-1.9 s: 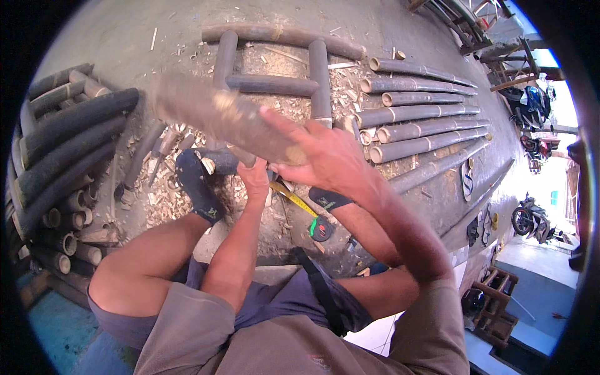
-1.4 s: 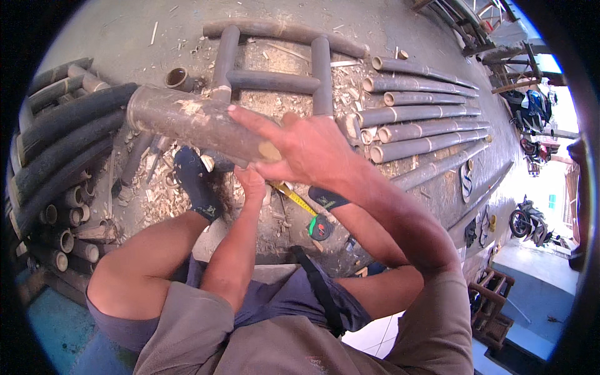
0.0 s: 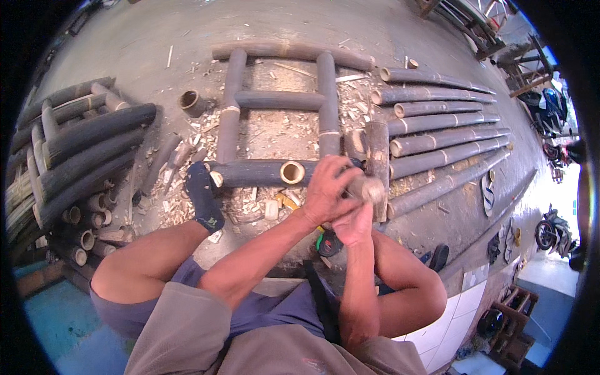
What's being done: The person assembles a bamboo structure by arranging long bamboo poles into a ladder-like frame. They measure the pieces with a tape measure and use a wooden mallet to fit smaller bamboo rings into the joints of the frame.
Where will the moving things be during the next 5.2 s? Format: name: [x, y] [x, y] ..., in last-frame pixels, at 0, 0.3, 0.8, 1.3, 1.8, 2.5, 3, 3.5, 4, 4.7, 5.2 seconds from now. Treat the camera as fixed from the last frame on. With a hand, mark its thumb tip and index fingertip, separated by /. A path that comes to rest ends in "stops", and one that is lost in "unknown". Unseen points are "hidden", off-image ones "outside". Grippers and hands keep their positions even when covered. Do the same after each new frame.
wooden-handled carving knife: [361, 190] [344, 194] [286, 213] [313, 204] [314, 195] [289, 206] [287, 206] [285, 204] [319, 194] [280, 207] [303, 207]
left hand: [358, 202]/[357, 171] [288, 196]/[283, 157] [287, 193]/[281, 163] [302, 185]/[281, 165] [288, 190]/[278, 162] [282, 191]/[279, 163] [281, 183]/[280, 164] [288, 183]/[280, 163] [304, 182]/[282, 166] [275, 193]/[269, 166] [294, 157]/[284, 141]
right hand: [366, 187]/[347, 177] [340, 188]/[344, 182] [279, 205]/[285, 203] [304, 207]/[307, 202] [310, 205]/[315, 188] [283, 214]/[289, 210] [273, 201]/[277, 200] [277, 190]/[280, 190] [310, 196]/[314, 190] [271, 198]/[274, 200] [290, 199]/[297, 197]

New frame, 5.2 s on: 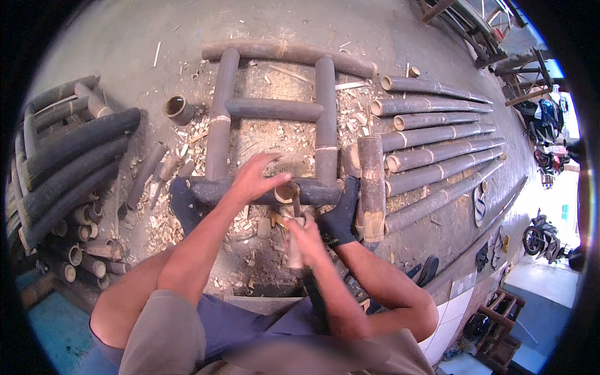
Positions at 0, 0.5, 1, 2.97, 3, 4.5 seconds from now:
wooden-handled carving knife: [297, 226] [324, 121] [268, 157] [275, 165] [275, 164] [313, 155]
left hand: [291, 176]/[279, 156] [307, 108]/[316, 139] [252, 149]/[279, 154] [254, 164]/[276, 169] [258, 156]/[283, 168] [307, 142]/[293, 167]
right hand: [284, 219]/[291, 214] [323, 104]/[343, 99] [238, 138]/[250, 143] [242, 155]/[246, 156] [253, 140]/[256, 145] [319, 129]/[315, 132]

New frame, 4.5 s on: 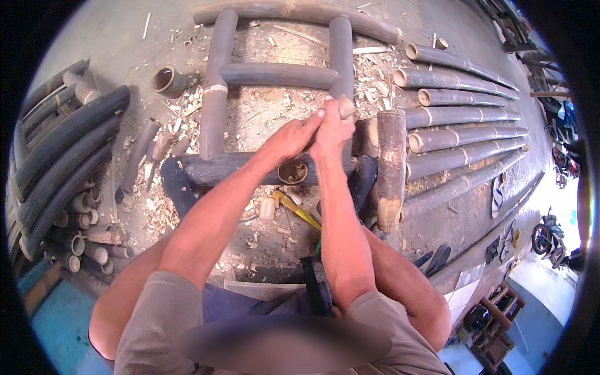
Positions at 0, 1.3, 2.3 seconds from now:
wooden-handled carving knife: [324, 129] [296, 129] [306, 132]
left hand: [318, 114]/[301, 140] [283, 115]/[307, 144] [304, 120]/[291, 152]
right hand: [332, 99]/[328, 103] [267, 104]/[272, 109] [305, 94]/[305, 99]

